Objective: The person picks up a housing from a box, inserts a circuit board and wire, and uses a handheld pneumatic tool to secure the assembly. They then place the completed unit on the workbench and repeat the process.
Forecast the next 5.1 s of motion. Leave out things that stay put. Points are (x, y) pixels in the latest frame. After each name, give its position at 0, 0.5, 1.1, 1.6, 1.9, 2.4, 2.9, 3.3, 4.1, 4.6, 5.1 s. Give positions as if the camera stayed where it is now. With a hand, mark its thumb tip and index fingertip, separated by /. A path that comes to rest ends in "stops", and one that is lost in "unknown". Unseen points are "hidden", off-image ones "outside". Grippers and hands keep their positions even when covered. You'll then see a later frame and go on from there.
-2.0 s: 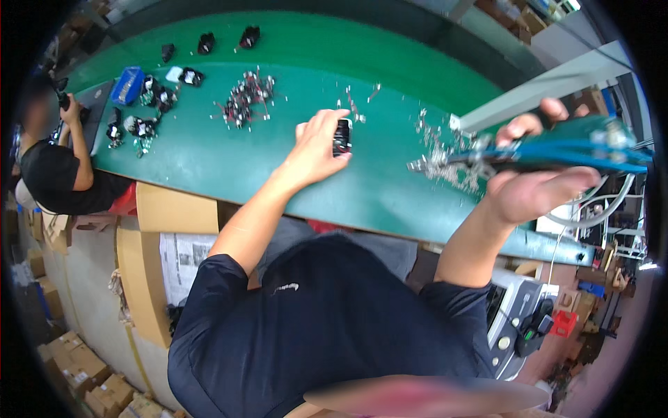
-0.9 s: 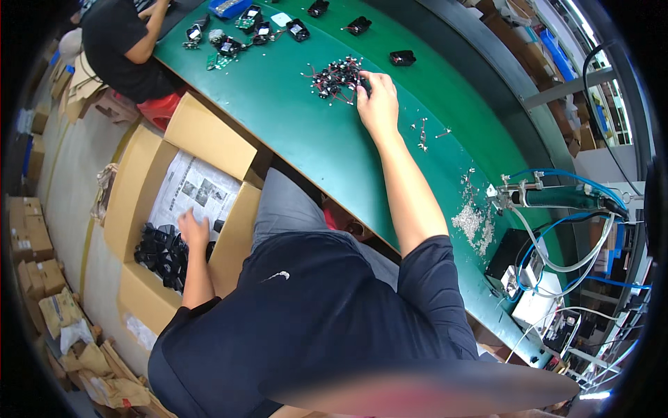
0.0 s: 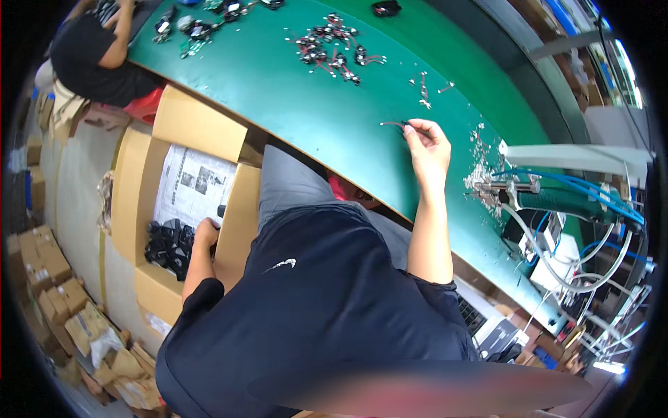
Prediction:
green pneumatic screwdriver: (558, 201) (558, 201) (558, 201) (558, 201) (558, 201) (558, 201) (558, 201) (558, 201) (522, 173) (521, 170) (519, 155)
black plastic housing: (214, 224) (255, 146) (398, 148) (403, 152) (406, 155) stops
small circuit board with red wire: (403, 125) (423, 163) (412, 164) (404, 161) (408, 162) (407, 160) (407, 157) (407, 156) hidden hidden hidden
left hand: (223, 230)/(213, 226) (258, 142)/(262, 127) (396, 151)/(414, 121) (398, 167)/(417, 139) (401, 169)/(421, 141) (401, 170)/(423, 144) (399, 169)/(422, 144) (402, 177)/(419, 133) (405, 183)/(419, 138) stops
right hand: (406, 128)/(409, 124) (417, 167)/(429, 159) (415, 172)/(418, 167) (405, 168)/(409, 163) (405, 170)/(409, 164) (405, 166)/(408, 163) (406, 164)/(407, 166) (579, 233)/(591, 220) (548, 235)/(520, 132) (546, 230)/(513, 133) (570, 200)/(525, 115)

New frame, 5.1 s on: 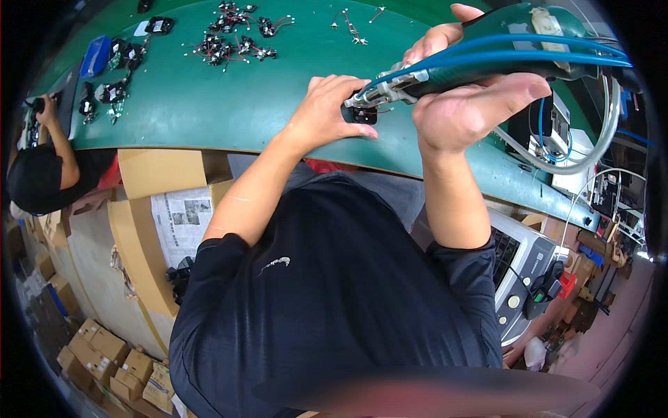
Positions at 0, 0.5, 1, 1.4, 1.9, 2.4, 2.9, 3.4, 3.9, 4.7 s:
green pneumatic screwdriver: (485, 57) (484, 61) (579, 99) (559, 105) (576, 94) stops
black plastic housing: (362, 108) (360, 111) (360, 84) outside outside stops
black plastic housing: hidden hidden hidden hidden hidden (229, 226) (193, 223) (321, 122) (355, 100) (362, 100)
small circuit board with red wire: hidden hidden hidden hidden hidden (308, 49) (376, 116) (370, 116) (369, 124) (361, 107)
left hand: (373, 140)/(367, 85) (373, 142)/(369, 86) (370, 108)/(368, 54) outside (163, 175)/(155, 167) (235, 232)/(219, 227) (190, 228)/(187, 215) (317, 119)/(322, 98) (349, 137)/(348, 67) (362, 119)/(367, 76)
right hand: (572, 101)/(468, 6) (539, 122)/(443, 21) unknown

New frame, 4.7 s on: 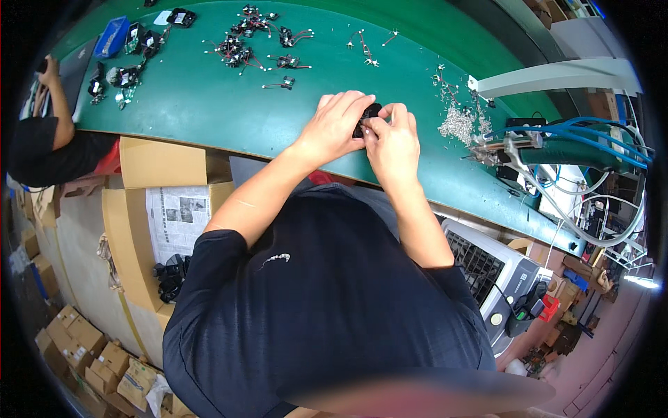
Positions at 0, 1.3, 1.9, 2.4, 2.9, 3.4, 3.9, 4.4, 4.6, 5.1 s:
green pneumatic screwdriver: (569, 149) (543, 98) (508, 102) (497, 102) (524, 96) (484, 90) (550, 90) (559, 136) (527, 90) (527, 90)
black plastic housing: (366, 118) (370, 120) (369, 121) (368, 121) (369, 124) (365, 127) (365, 123) outside outside outside
left hand: (364, 136)/(373, 96) (373, 147)/(374, 97) unknown
right hand: (369, 130)/(370, 126) (611, 149)/(557, 52) (559, 159)/(487, 53) (542, 156)/(469, 62) (591, 142)/(514, 36) (533, 134)/(454, 49) (604, 157)/(547, 40) (526, 129)/(544, 115) (535, 160)/(570, 170) (296, 91)/(295, 77)

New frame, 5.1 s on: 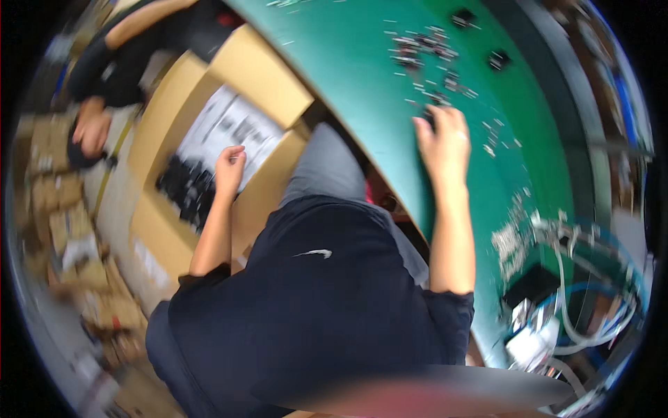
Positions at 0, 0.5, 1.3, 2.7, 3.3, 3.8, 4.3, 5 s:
black plastic housing: hidden hidden (233, 178) (452, 171) (469, 183) (469, 182) (470, 181) (462, 182)
small circuit board with red wire: (429, 115) (430, 147) (425, 145) (450, 177) (462, 190) (460, 186) hidden hidden
left hand: (242, 153)/(240, 147) (242, 201)/(231, 186) (236, 174)/(233, 165) (439, 185)/(467, 161) (451, 215)/(477, 181) (449, 213)/(478, 178) (445, 212)/(477, 179) (447, 207)/(478, 175)
right hand: (422, 122)/(430, 111) (434, 152)/(437, 145) (427, 150)/(433, 144) (444, 183)/(453, 178) (464, 192)/(467, 191) (461, 190)/(465, 185) (458, 189)/(461, 182) (616, 258)/(616, 263)

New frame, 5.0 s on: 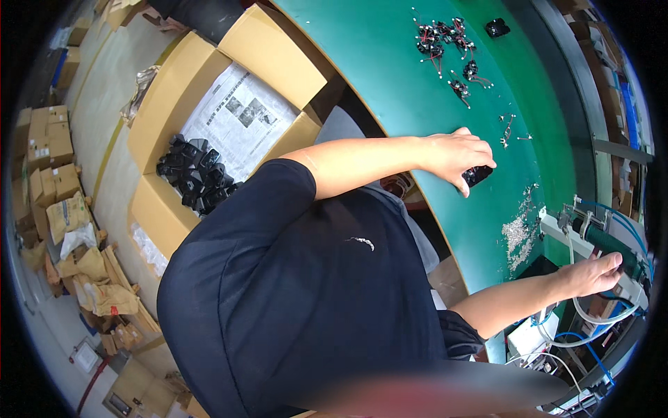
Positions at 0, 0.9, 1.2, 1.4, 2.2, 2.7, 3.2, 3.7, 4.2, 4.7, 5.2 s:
green pneumatic screwdriver: (603, 246) (580, 244) (575, 242) (572, 241) (575, 227) (567, 227) (601, 297) (604, 274) stops
black plastic housing: (477, 173) (466, 171) (467, 171) (467, 171) (461, 174) (463, 175) (500, 118) (521, 64) stops
black plastic housing: hidden hidden hidden hidden hidden hidden hidden hidden hidden (237, 179) (222, 183)
small circuit board with red wire: hidden hidden hidden hidden hidden hidden hidden hidden (463, 89) (496, 118) (467, 164)
left hand: (462, 197)/(493, 168) (456, 193)/(487, 167) (456, 194)/(487, 167) (457, 195)/(488, 167) (454, 197)/(481, 167) (456, 197)/(483, 168) (513, 100)/(512, 119) (519, 72)/(534, 53) (248, 125)/(251, 118) (243, 185)/(239, 174) (235, 197)/(236, 186)
right hand: (620, 260)/(618, 266) (569, 309)/(583, 212) (565, 302)/(576, 207) (565, 296)/(572, 204) (576, 282)/(579, 191) (568, 272)/(566, 188) (603, 333)/(619, 292) (568, 288)/(589, 305) (454, 92)/(466, 83) (483, 113)/(488, 100) (459, 173)/(487, 150)

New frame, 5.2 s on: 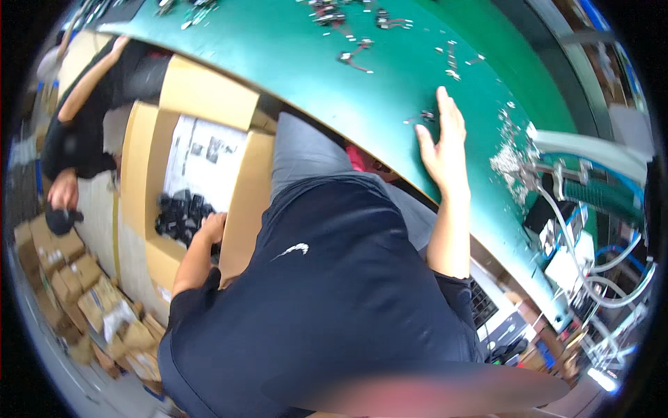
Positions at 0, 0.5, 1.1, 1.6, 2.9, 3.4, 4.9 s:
green pneumatic screwdriver: (595, 194) (595, 194) (595, 194) (595, 194) (595, 194) (601, 185) (591, 176)
black plastic housing: (218, 220) (213, 208) (412, 106) (435, 132) (439, 127) (440, 127) (440, 135)
small circuit board with red wire: (426, 115) (425, 121) (445, 138) (431, 140) (438, 131) (438, 132) (437, 139)
left hand: (234, 229)/(232, 218) (218, 214)/(215, 201) (410, 139)/(432, 88) (422, 150)/(455, 118) (429, 144)/(458, 114) (434, 153)/(456, 112) (435, 160)/(455, 121)
right hand: (422, 127)/(440, 92) (423, 128)/(431, 118) (440, 150)/(449, 137) (431, 149)/(441, 142) (438, 142)/(436, 132) (643, 235)/(633, 174) (626, 247)/(609, 134)

